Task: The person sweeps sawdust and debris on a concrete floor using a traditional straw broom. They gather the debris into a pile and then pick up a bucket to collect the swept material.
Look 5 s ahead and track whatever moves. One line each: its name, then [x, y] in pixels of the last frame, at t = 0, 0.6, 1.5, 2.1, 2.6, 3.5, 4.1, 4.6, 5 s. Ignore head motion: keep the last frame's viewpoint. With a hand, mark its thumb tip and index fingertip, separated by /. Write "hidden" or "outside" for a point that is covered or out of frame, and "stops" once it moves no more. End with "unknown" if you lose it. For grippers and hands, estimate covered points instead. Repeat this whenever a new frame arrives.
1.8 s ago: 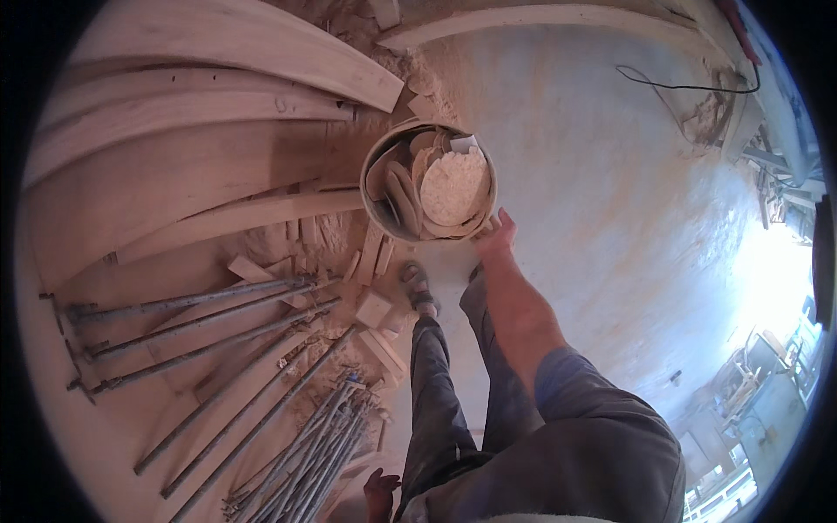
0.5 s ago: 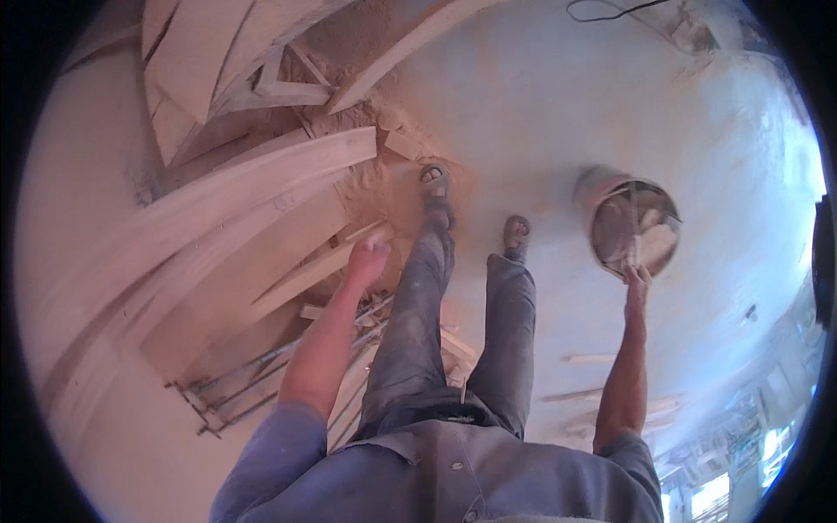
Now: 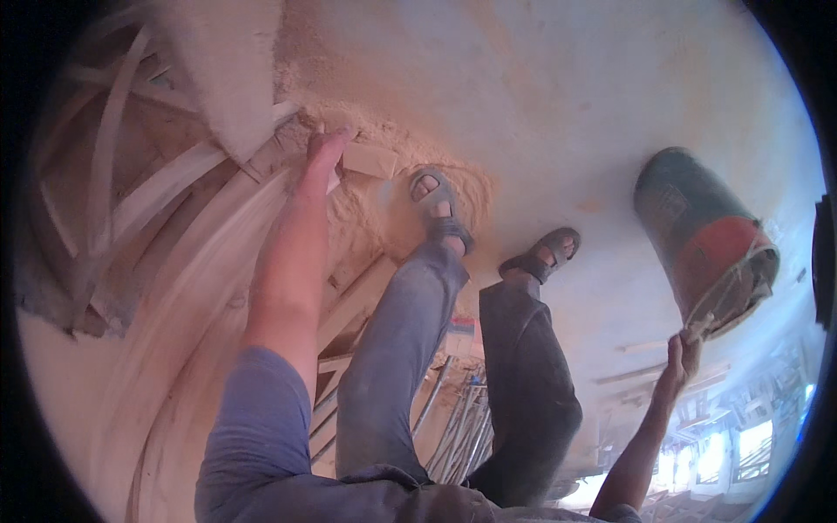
green and red bucket: [706, 239] [708, 243] [719, 267] [724, 278] [713, 265] [710, 256] stops
small maroon sanding disc: hidden hidden [474, 193] [713, 300] [690, 279] [737, 327] [739, 388] [735, 484] hidden
left hand: [350, 128]/[325, 127] [337, 140]/[325, 129] [447, 217]/[467, 220] [689, 310]/[702, 304] [680, 291]/[686, 280] [744, 304]/[745, 262] [754, 385]/[762, 327] [765, 458]/[765, 438] [734, 503]/[743, 459]
right hand: [679, 338]/[680, 335] [685, 350]/[686, 351] [735, 350]/[729, 349] [747, 342]/[741, 338] [753, 320]/[747, 314] [737, 355]/[734, 342] [731, 408]/[734, 391] [723, 506]/[743, 482] unknown

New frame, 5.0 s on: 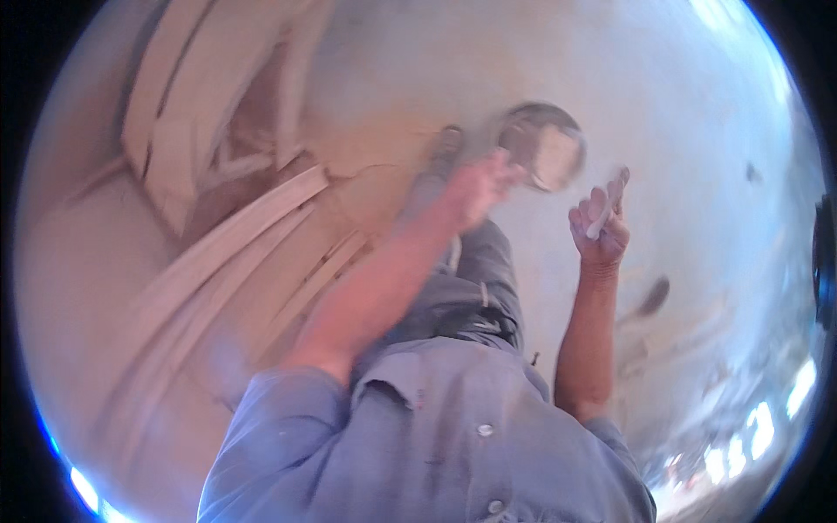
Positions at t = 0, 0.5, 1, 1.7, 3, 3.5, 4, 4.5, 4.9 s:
small maroon sanding disc: [609, 203] [513, 118] [367, 160] [397, 69] outside hidden hidden hidden hidden
left hand: [501, 162]/[507, 157] [438, 203]/[448, 202] [322, 163]/[344, 157] [373, 58]/[381, 43] unknown
right hand: [604, 222]/[606, 178] [528, 140]/[519, 120] [392, 171]/[387, 168] [404, 79]/[397, 43] [626, 17]/[624, 26] unknown

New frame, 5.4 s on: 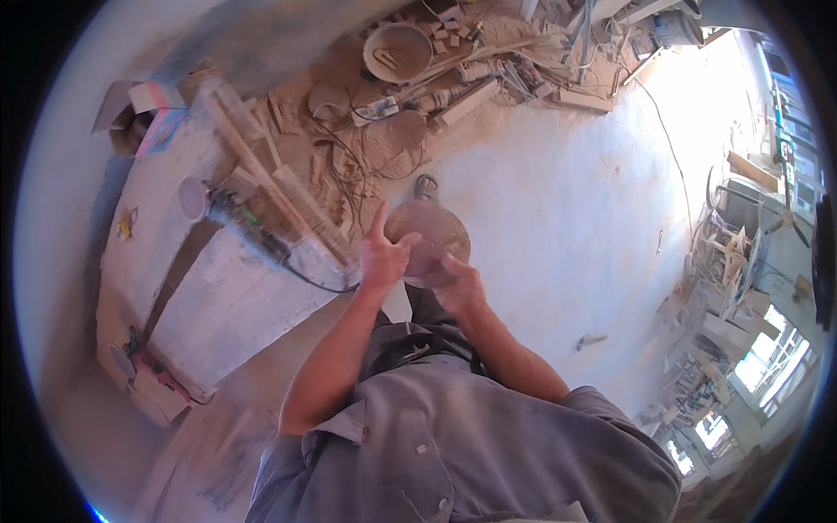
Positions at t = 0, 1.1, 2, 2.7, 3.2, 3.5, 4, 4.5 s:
small maroon sanding disc: [421, 260] [443, 123] [385, 52] [385, 52] [385, 52] [385, 52] [385, 52] hidden
large maroon sanding disc: [426, 241] [444, 112] [403, 54] stops
dusty brown sanding disc: [405, 128] [405, 128] [405, 128] [403, 130] [390, 131] [419, 157] [517, 196] [486, 258]
left hand: [416, 236]/[383, 204] [251, 114]/[226, 93] [251, 117]/[227, 95] [251, 114]/[223, 93] [249, 116]/[224, 93] [252, 112]/[224, 92] [406, 273]/[389, 257] [497, 458]/[491, 459]
right hand: [444, 255]/[436, 240] [449, 102]/[448, 94] [425, 161]/[433, 156] [410, 148]/[409, 141] [423, 170]/[412, 149] [448, 201]/[445, 172] [537, 228]/[538, 199] [514, 270]/[500, 246]

